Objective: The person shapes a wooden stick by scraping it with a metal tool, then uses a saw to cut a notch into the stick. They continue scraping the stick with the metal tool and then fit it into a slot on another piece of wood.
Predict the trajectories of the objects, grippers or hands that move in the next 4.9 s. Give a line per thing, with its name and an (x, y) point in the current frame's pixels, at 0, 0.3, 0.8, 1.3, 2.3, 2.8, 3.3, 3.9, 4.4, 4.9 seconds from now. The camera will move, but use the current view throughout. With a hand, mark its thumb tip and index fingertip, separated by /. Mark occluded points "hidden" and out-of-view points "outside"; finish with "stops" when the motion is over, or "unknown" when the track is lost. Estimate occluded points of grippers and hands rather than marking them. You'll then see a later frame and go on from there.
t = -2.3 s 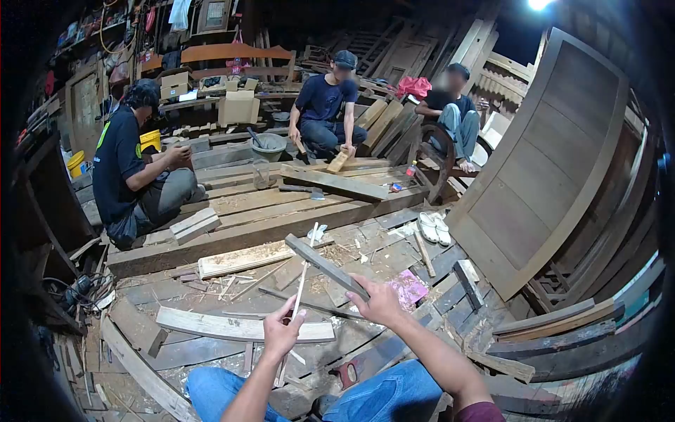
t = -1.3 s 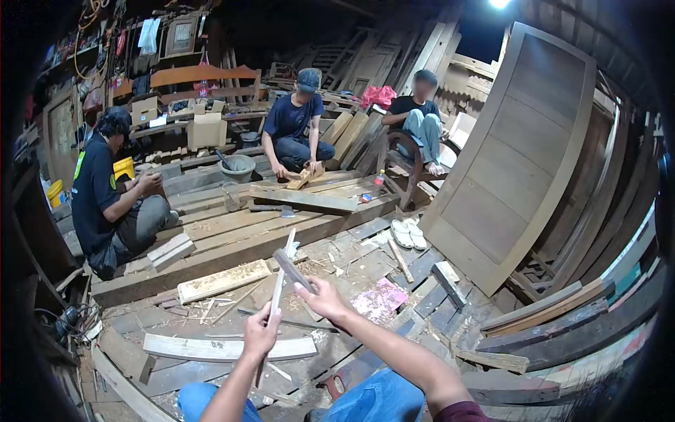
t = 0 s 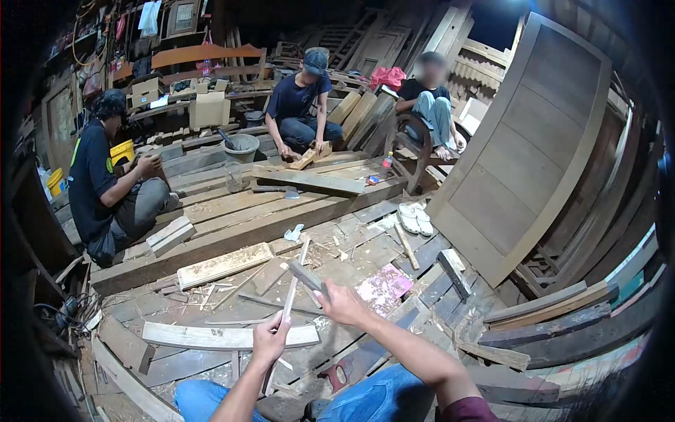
thin wooden stick: (287, 310) (287, 309) (286, 311) (281, 315) (288, 326) (298, 329) (288, 329) (300, 316) (294, 322) (272, 348)
long gray filing block: (314, 285) (314, 284) (312, 284) (312, 282) (318, 276) (336, 267) (311, 282) (345, 261) (326, 280) (281, 313)
left hand: (289, 320)/(286, 311) (289, 321)/(284, 312) (288, 323)/(282, 315) (283, 321)/(278, 312) (296, 337)/(290, 325) (304, 344)/(296, 330) (294, 344)/(287, 333) (290, 342)/(278, 339) (294, 346)/(285, 352) (264, 324)/(283, 342)
right hand: (316, 294)/(325, 285) (315, 293)/(323, 282) (313, 293)/(320, 280) (312, 292)/(319, 281) (317, 286)/(326, 272) (333, 275)/(344, 263) (312, 293)/(320, 280) (340, 266)/(347, 257) (304, 289)/(311, 288) (280, 332)/(281, 317)

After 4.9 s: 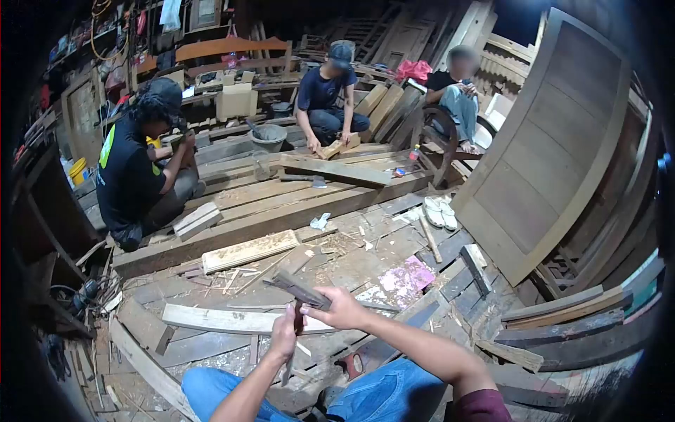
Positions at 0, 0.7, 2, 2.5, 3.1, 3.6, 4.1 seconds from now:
thin wooden stick: (294, 329) (294, 350) (280, 361) (280, 361) (275, 367) (275, 344) (274, 366)
long gray filing block: (306, 293) (307, 297) (299, 303) (297, 304) (301, 303) (304, 296) (297, 306)
left hand: (288, 305)/(305, 324) (292, 299)/(297, 314) (280, 303)/(286, 314) (282, 306)/(288, 316) (282, 303)/(292, 317) (276, 293)/(288, 320) (279, 298)/(289, 314)

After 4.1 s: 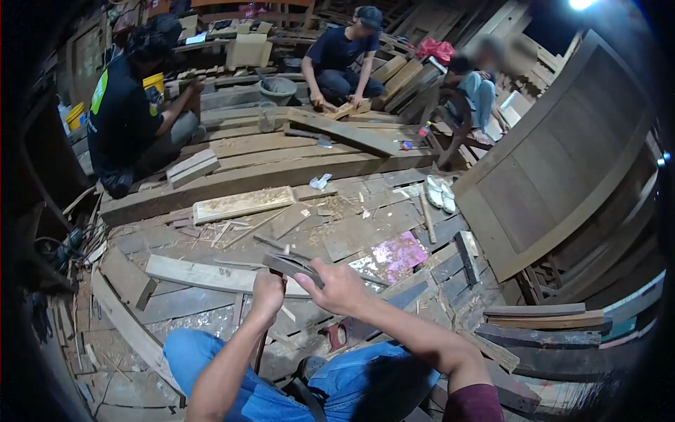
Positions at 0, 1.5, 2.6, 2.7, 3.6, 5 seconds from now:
thin wooden stick: (264, 335) (265, 329) (269, 322) (268, 324) (266, 313) (268, 316)
long gray filing block: (297, 271) (291, 261) (276, 272) (278, 266) (274, 293) (284, 284)
left hand: (277, 260)/(285, 279) (272, 256)/(283, 275) (260, 256)/(277, 266) (264, 261)/(277, 269) (272, 277)/(276, 270) (272, 275)/(280, 280)
right hand: (301, 275)/(316, 269) (289, 272)/(306, 265) (279, 282)/(296, 270) (281, 279)/(296, 270) (276, 302)/(293, 287) (288, 291)/(304, 283)

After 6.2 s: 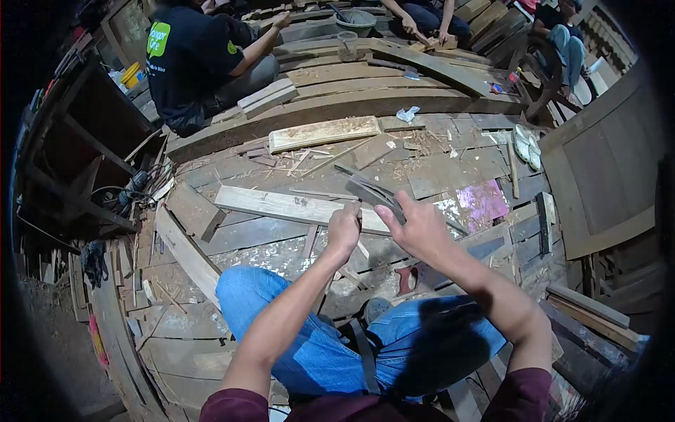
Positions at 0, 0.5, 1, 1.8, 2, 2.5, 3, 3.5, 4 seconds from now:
thin wooden stick: (344, 251) (343, 248) (343, 248) (335, 268) (339, 265) (344, 264) (346, 262) (341, 267) (352, 258)
left hand: (352, 200)/(357, 228) (352, 200)/(358, 222) (350, 201)/(358, 226) (351, 206)/(359, 224) (352, 204)/(359, 214) (356, 197)/(362, 205) (356, 198)/(366, 205) (350, 197)/(361, 210) (349, 197)/(364, 214)
right hand: (380, 209)/(399, 206) (383, 209)/(401, 206) (379, 213)/(399, 209) (377, 220)/(394, 210) (377, 220)/(394, 208) (376, 217)/(393, 208) (378, 218)/(399, 208) (371, 220)/(390, 210) (375, 207)/(390, 193)

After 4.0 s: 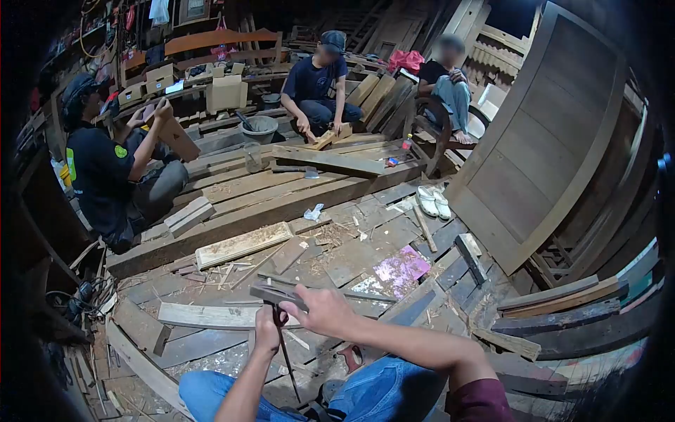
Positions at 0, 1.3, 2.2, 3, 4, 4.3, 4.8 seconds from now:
thin wooden stick: (284, 348) (282, 360) (280, 363) (279, 365) (284, 348) (281, 347) (283, 342)
long gray filing block: (283, 299) (292, 310) (292, 312) (293, 309) (287, 296) stops
left hand: (267, 301)/(283, 312) (275, 298)/(287, 308) (277, 299)/(290, 315) (284, 304)/(298, 314) (286, 305)/(294, 322) stops
right hand: (284, 305)/(296, 292) (300, 314)/(312, 303) (295, 319)/(310, 309) (295, 317)/(312, 309) (299, 303)/(309, 300) stops

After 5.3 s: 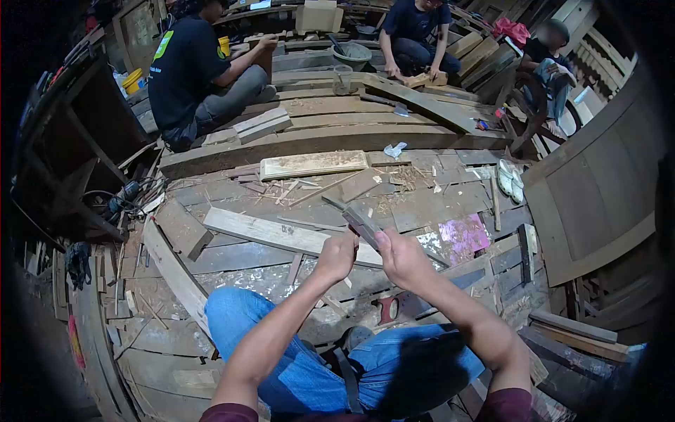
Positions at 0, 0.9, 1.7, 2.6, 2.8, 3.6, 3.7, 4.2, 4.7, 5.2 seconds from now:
thin wooden stick: (337, 276) (339, 262) (346, 258) (353, 255) (364, 250) (357, 249) (356, 250) (350, 243) (354, 242) (344, 247)
long gray filing block: (366, 227) (364, 225) (370, 221) (380, 222) (381, 227) (372, 230) (369, 228) (365, 224) (360, 220) (356, 231)
left hand: (351, 229)/(352, 252) (350, 229)/(354, 248) (359, 229)/(359, 253) (363, 228)/(363, 249) (363, 231)/(364, 252) (354, 233)/(357, 250) (356, 233)/(359, 251) (348, 230)/(350, 253) (352, 234)/(353, 252) (348, 222)/(358, 232)
right hand: (379, 234)/(385, 243) (377, 231)/(382, 240) (383, 226)/(386, 233) (394, 229)/(396, 239) (396, 231)/(401, 240) (390, 253)/(391, 224) (386, 251)/(387, 220) unknown

